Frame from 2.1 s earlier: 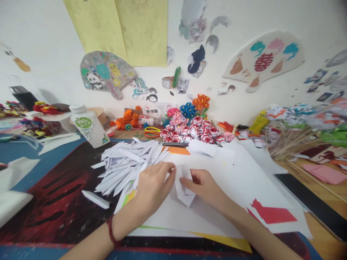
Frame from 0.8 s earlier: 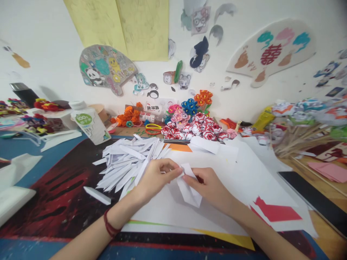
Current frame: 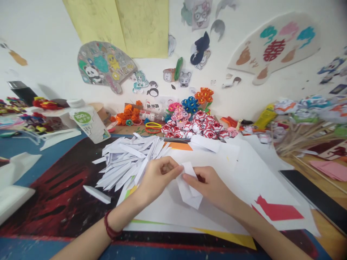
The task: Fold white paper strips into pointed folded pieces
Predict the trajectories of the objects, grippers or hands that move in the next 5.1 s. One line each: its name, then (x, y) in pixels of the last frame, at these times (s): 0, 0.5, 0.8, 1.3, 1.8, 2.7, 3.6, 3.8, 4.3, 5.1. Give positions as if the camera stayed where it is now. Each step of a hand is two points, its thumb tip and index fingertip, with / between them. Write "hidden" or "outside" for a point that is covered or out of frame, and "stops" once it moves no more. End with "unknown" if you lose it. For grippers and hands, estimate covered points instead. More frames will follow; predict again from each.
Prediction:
white paper piece: (190, 186) (192, 189) (192, 189) (193, 188) (195, 184) (191, 167) (186, 159) (186, 160) (185, 157) (185, 157)
left hand: (184, 167)/(178, 174) (184, 168)/(181, 174) (183, 168)/(182, 175) (184, 170)/(179, 182) (184, 173)/(181, 183) (177, 159)/(173, 162) (187, 174)/(179, 181) (184, 172)/(179, 172) (180, 177)/(183, 176) (179, 168)/(173, 162)
right hand: (184, 175)/(195, 187) (185, 178)/(198, 189) (185, 178)/(193, 191) (185, 177)/(198, 190) (188, 171)/(200, 185) (202, 154)/(192, 167) (189, 167)/(192, 177) (188, 167)/(195, 179) (188, 166)/(194, 176) (187, 171)/(186, 174)

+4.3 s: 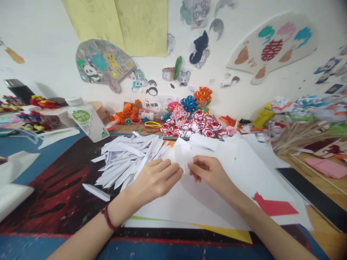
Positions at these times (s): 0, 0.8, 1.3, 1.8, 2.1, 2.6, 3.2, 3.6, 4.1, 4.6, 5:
white paper piece: (183, 155) (183, 155) (187, 157) (189, 159) (188, 159) (191, 161) (192, 160) (193, 160) (185, 164) (186, 172) (184, 176)
left hand: (179, 175)/(181, 174) (177, 166)/(172, 160) (182, 165)/(175, 176) (182, 165)/(173, 178) (182, 165)/(175, 178) (182, 166)/(177, 178) (188, 172)/(180, 184) (187, 173)/(184, 180) (178, 163)/(174, 172) (180, 175)/(177, 173) (175, 174)/(174, 171)
right hand: (187, 164)/(192, 173) (185, 169)/(185, 172) (184, 172)/(180, 170) (184, 173)/(182, 175) (186, 170)/(184, 173) (187, 172)/(187, 175) (188, 170)/(191, 175) (188, 167)/(192, 171) (190, 161)/(189, 163) (189, 168)/(202, 175) (190, 174)/(202, 179)

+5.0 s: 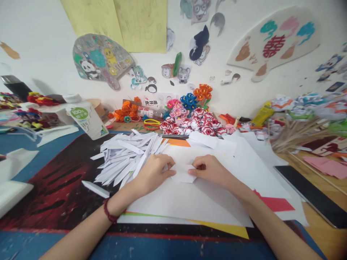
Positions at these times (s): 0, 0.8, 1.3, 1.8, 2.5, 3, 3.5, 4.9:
left hand: (174, 172)/(173, 169) (174, 169)/(176, 167) (175, 168)/(175, 169) (177, 171)/(175, 172) (177, 175)/(176, 175) (177, 175)/(175, 176) (177, 176)/(175, 177) (174, 175)/(176, 174)
right hand: (189, 171)/(201, 176) (189, 171)/(188, 167) (192, 169)/(192, 170) (191, 169)/(194, 174) (191, 170)/(191, 175) (193, 172)/(192, 177) (194, 174)/(192, 179) (193, 176)/(188, 176)

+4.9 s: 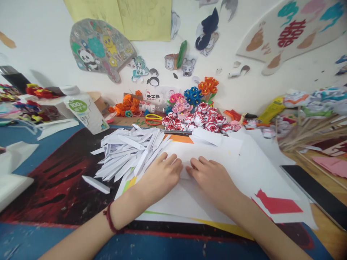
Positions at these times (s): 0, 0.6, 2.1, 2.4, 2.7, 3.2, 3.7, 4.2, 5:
white paper piece: (184, 173) (186, 174) (185, 158) (184, 160) (185, 161) (188, 157) (186, 172) (187, 173) (183, 164)
left hand: (177, 173)/(178, 171) (178, 167)/(175, 167) (190, 170)/(187, 176) (190, 173)/(185, 179) (187, 174)/(182, 180) (184, 168)/(178, 176) (179, 174)/(175, 172) (178, 169)/(180, 168) (176, 163)/(176, 163)
right hand: (196, 174)/(191, 174) (202, 168)/(196, 173) (186, 166)/(193, 171) (190, 162)/(196, 167) (195, 154)/(198, 160) (199, 151)/(200, 158) (192, 169)/(197, 172) (194, 170)/(194, 172) (192, 161)/(188, 164)

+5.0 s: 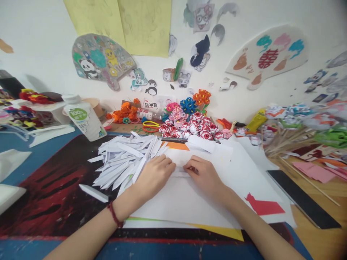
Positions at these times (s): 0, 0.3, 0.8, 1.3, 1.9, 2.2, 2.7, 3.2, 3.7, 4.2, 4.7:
left hand: (173, 170)/(173, 170) (175, 171)/(176, 167) (177, 167)/(178, 163) (176, 168)/(176, 166) (177, 170)/(179, 165) (178, 171)/(179, 167) (179, 171)/(178, 169) (179, 171)/(178, 168) (179, 171)/(176, 170) (174, 170)/(172, 170) (170, 171)/(168, 173)
right hand: (188, 168)/(185, 171) (187, 167)/(184, 170) (189, 163)/(185, 165) (187, 166)/(182, 164) (185, 167)/(181, 164) (185, 168)/(183, 168) (185, 168)/(183, 169) (185, 167)/(183, 169) (185, 167)/(183, 170) (188, 168)/(187, 171) (193, 171)/(188, 170)

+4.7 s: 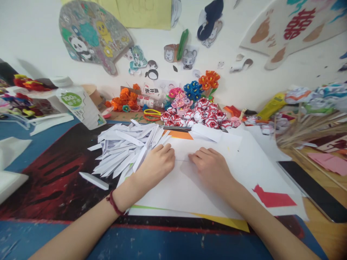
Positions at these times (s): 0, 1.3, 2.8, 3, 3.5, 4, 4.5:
left hand: (172, 160)/(169, 162) (178, 155)/(177, 156) (175, 164)/(172, 165) (178, 165)/(174, 166) (180, 163)/(177, 165) (178, 161)/(175, 161) (175, 160)/(173, 162)
right hand: (197, 161)/(191, 160) (190, 156)/(189, 157) (190, 163)/(191, 168) (190, 162)/(192, 168) (190, 160)/(190, 166) (193, 158)/(192, 162) (190, 158)/(188, 161)

